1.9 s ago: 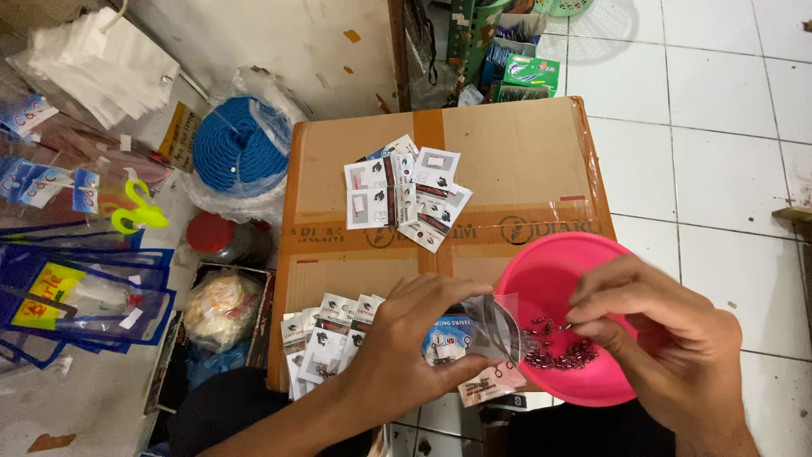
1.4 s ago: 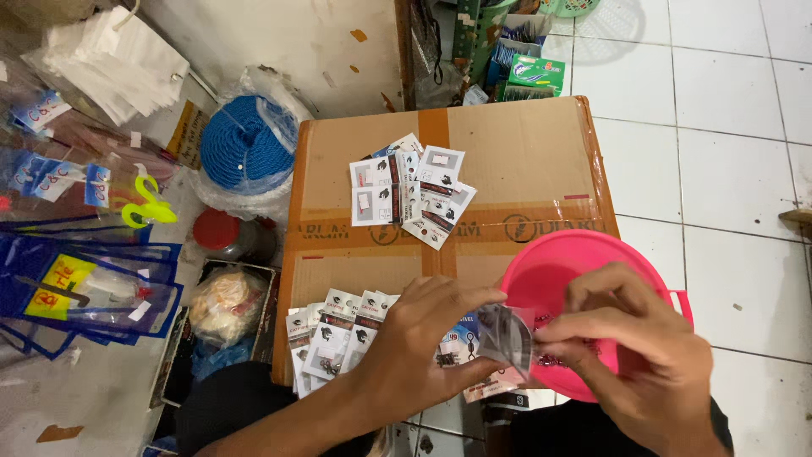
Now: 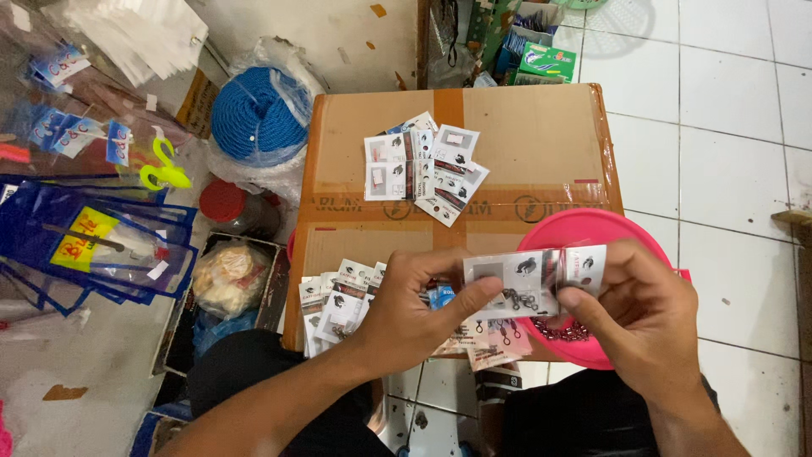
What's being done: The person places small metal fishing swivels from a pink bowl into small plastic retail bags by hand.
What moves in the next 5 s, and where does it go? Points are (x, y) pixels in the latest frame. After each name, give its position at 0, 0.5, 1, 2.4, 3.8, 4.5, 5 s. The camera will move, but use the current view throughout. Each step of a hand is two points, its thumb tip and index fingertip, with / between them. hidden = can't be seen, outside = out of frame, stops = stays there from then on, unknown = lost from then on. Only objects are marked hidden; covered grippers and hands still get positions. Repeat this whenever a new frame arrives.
white fishing tackle packet: (533, 282) (531, 294) (551, 323) (525, 276) (514, 282) (513, 305) (483, 312)
left hand: (500, 286)/(499, 290) (493, 284)/(510, 298) (520, 354)/(543, 412) (508, 299)/(520, 277) (507, 304)/(514, 292) (517, 326)/(478, 330) (493, 321)/(498, 305)
right hand: (563, 297)/(575, 281) (572, 294)/(581, 276) (584, 292)/(613, 306) (610, 269)/(622, 256) (554, 313)/(596, 249) (555, 289)/(572, 263) (530, 322)/(538, 308)

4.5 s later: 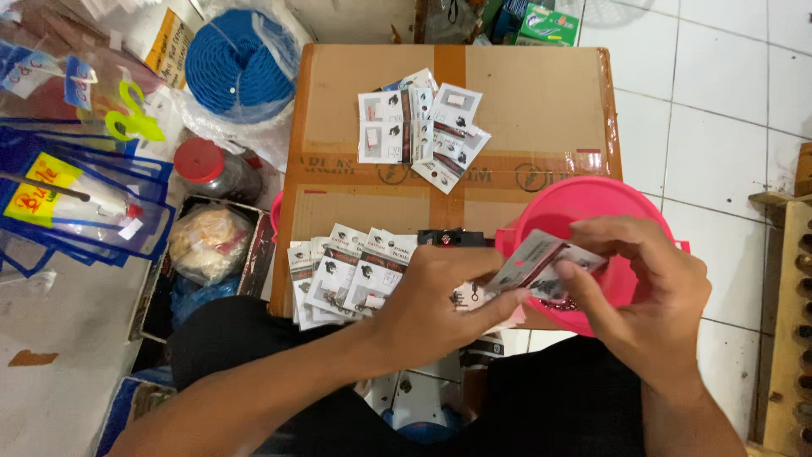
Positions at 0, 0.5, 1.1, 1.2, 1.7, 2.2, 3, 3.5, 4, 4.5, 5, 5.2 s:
white fishing tackle packet: (539, 269) (505, 277) (368, 266) (366, 266) (374, 263) stops
white fishing tackle packet: (393, 142) (393, 142) (393, 142) (393, 142) (386, 133) (540, 298) (547, 364) (532, 347) (560, 334) (536, 258) (548, 215) (574, 198)
left hand: (526, 295)/(484, 298) (503, 289)/(508, 272) (365, 267)/(359, 221) (371, 252)/(349, 212) (384, 163)/(377, 119) (512, 282)/(523, 288) (521, 309)/(520, 320) (534, 329)/(526, 320) (520, 302)/(518, 302) (512, 268)/(522, 240) (522, 214)/(539, 175) (530, 193)/(559, 160)
right hand: (562, 258)/(582, 232) (535, 291)/(543, 278) (582, 247)/(585, 254) (582, 243)/(584, 252) (581, 239)/(584, 251) (605, 307)/(543, 256) (535, 342)/(514, 305) (529, 331)/(530, 299) (563, 287)/(543, 300) (620, 251)/(611, 252) (558, 237)/(571, 197) (577, 205)/(604, 203)

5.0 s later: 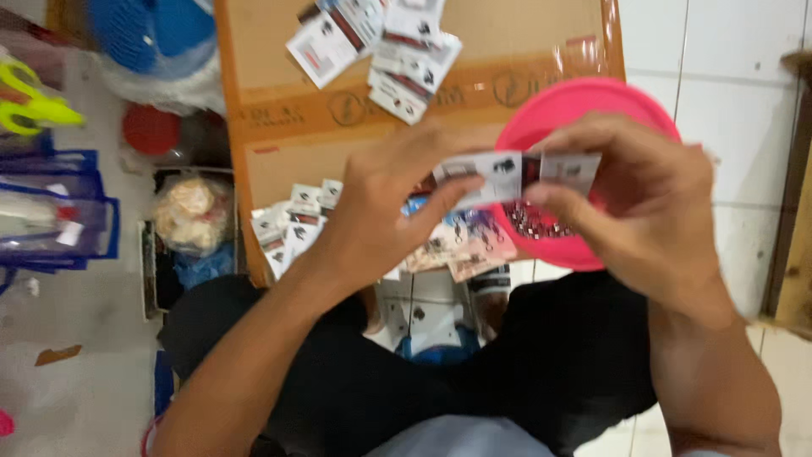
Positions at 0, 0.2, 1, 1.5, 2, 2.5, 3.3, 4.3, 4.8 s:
white fishing tackle packet: (514, 178) (541, 153) (522, 191) (509, 181) (506, 194) (480, 183) (487, 185) (500, 215) (503, 218)
left hand: (483, 183)/(493, 139) (492, 155)/(511, 119) (523, 218)/(512, 145) (504, 207)/(500, 137) (496, 218)/(497, 149) (476, 221)/(465, 134) (493, 221)/(479, 137) (499, 246)/(500, 165) (497, 248)/(499, 166)
right hand: (527, 199)/(538, 152) (547, 158)/(576, 152) (525, 189)/(549, 179) (527, 183)/(528, 173) (533, 194)/(524, 190) (540, 215)/(555, 204) (546, 192)/(537, 194) (591, 148)/(578, 201) (506, 260)/(516, 192)

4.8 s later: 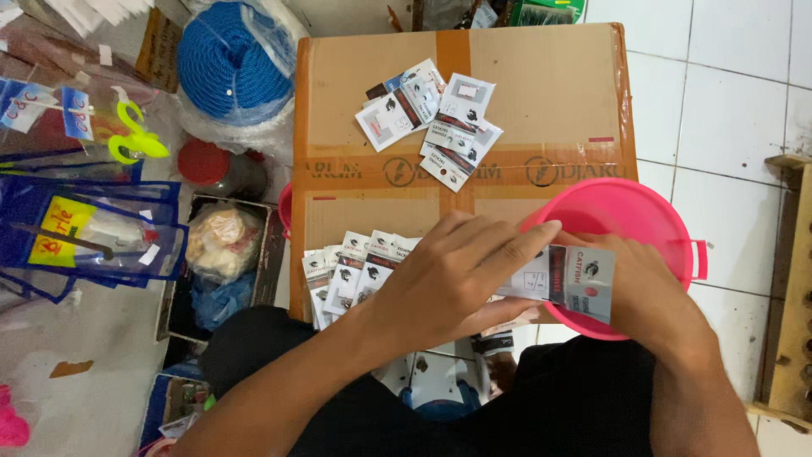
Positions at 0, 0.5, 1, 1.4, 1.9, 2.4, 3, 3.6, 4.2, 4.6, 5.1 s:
white fishing tackle packet: (548, 275) (547, 278) (543, 269) (543, 268) (544, 273) (550, 280) (548, 293) (546, 272) (543, 265) (542, 265) (544, 273)
left hand: (536, 302)/(553, 228) (536, 306)/(552, 230) (534, 297)/(543, 216) (542, 316)/(542, 214) (533, 302)/(547, 224) (545, 316)/(554, 231) (542, 326)/(562, 240) (540, 312)/(549, 217) (534, 295)/(548, 213) (532, 293)/(546, 212) (532, 301)/(551, 220)
right hand: (526, 312)/(540, 248) (539, 298)/(562, 275) (581, 282)/(586, 278) (609, 248)/(600, 248) (601, 279)/(613, 265) (592, 281)/(590, 271) (594, 286)/(587, 284) (575, 284)/(571, 271) (542, 284)/(551, 277) (551, 287)/(575, 275) (594, 257)/(590, 252)

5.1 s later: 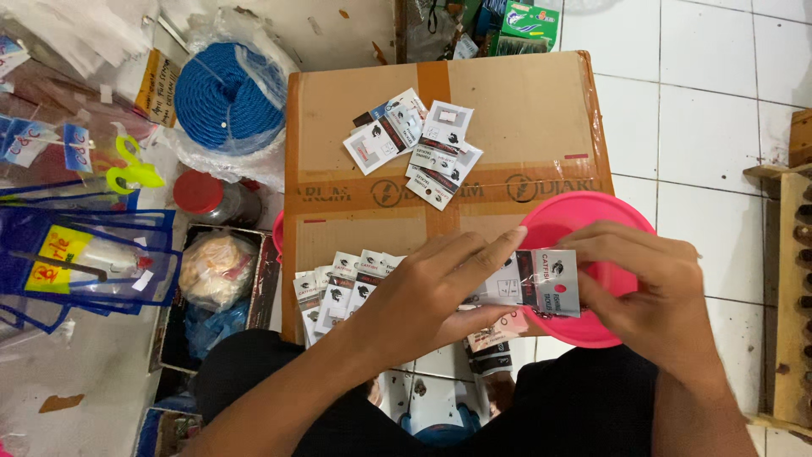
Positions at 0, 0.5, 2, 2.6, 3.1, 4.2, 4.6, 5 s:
white fishing tackle packet: (520, 281) (523, 282) (522, 285) (522, 285) (526, 289) (516, 269) (503, 252) (511, 262)
left hand: (513, 309)/(522, 230) (511, 311)/(523, 229) (514, 321)/(519, 238) (515, 321)/(521, 234) (518, 324)/(525, 244) (510, 310)/(503, 218) (500, 292)/(486, 204) (505, 293)/(500, 216)
right hand: (570, 265)/(565, 260) (576, 275)/(568, 278) (508, 325)/(523, 279) (584, 265)/(568, 266) (581, 284)/(556, 277) (570, 273)/(548, 248) (575, 297)/(584, 268) (571, 291)/(576, 292)

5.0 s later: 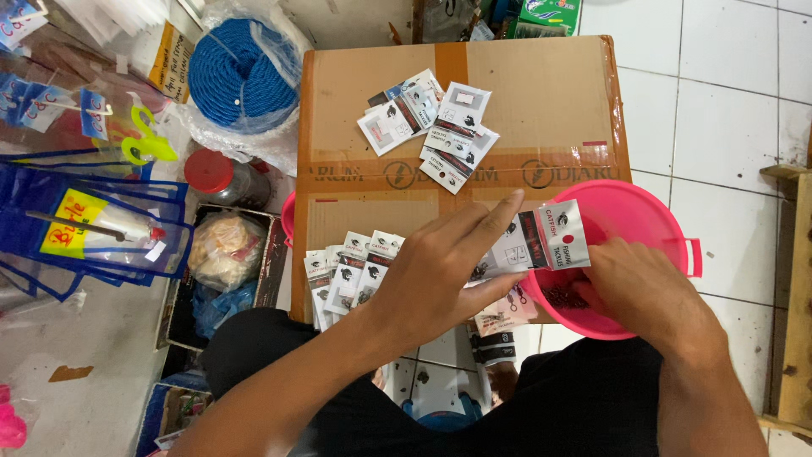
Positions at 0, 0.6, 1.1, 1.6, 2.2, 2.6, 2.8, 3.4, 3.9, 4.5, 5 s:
white fishing tackle packet: (529, 241) (536, 250) (546, 268) (545, 273) (544, 273) (537, 253) (532, 240) (531, 252) (509, 226) (516, 238) (530, 251)
small metal fishing swivel: hidden hidden hidden hidden hidden hidden hidden hidden (575, 230) (599, 217) (657, 234)
left hand: (521, 273)/(520, 193) (531, 282)/(531, 201) (538, 301)/(544, 215) (538, 312)/(551, 226) (534, 307)/(545, 223) (544, 308)/(544, 204) (545, 293)/(553, 212) (520, 282)/(530, 204) (496, 265)/(497, 171) (510, 280)/(511, 187) (518, 284)/(526, 202)
right hand: (584, 279)/(588, 280) (606, 257)/(580, 248) (599, 250)/(598, 254) (591, 267)/(587, 265) (619, 251)/(571, 244) (550, 278)/(554, 272) (547, 268)/(545, 250) (554, 283)/(565, 269) (585, 241)/(583, 229) (605, 225)/(606, 220) (668, 218)/(684, 225)

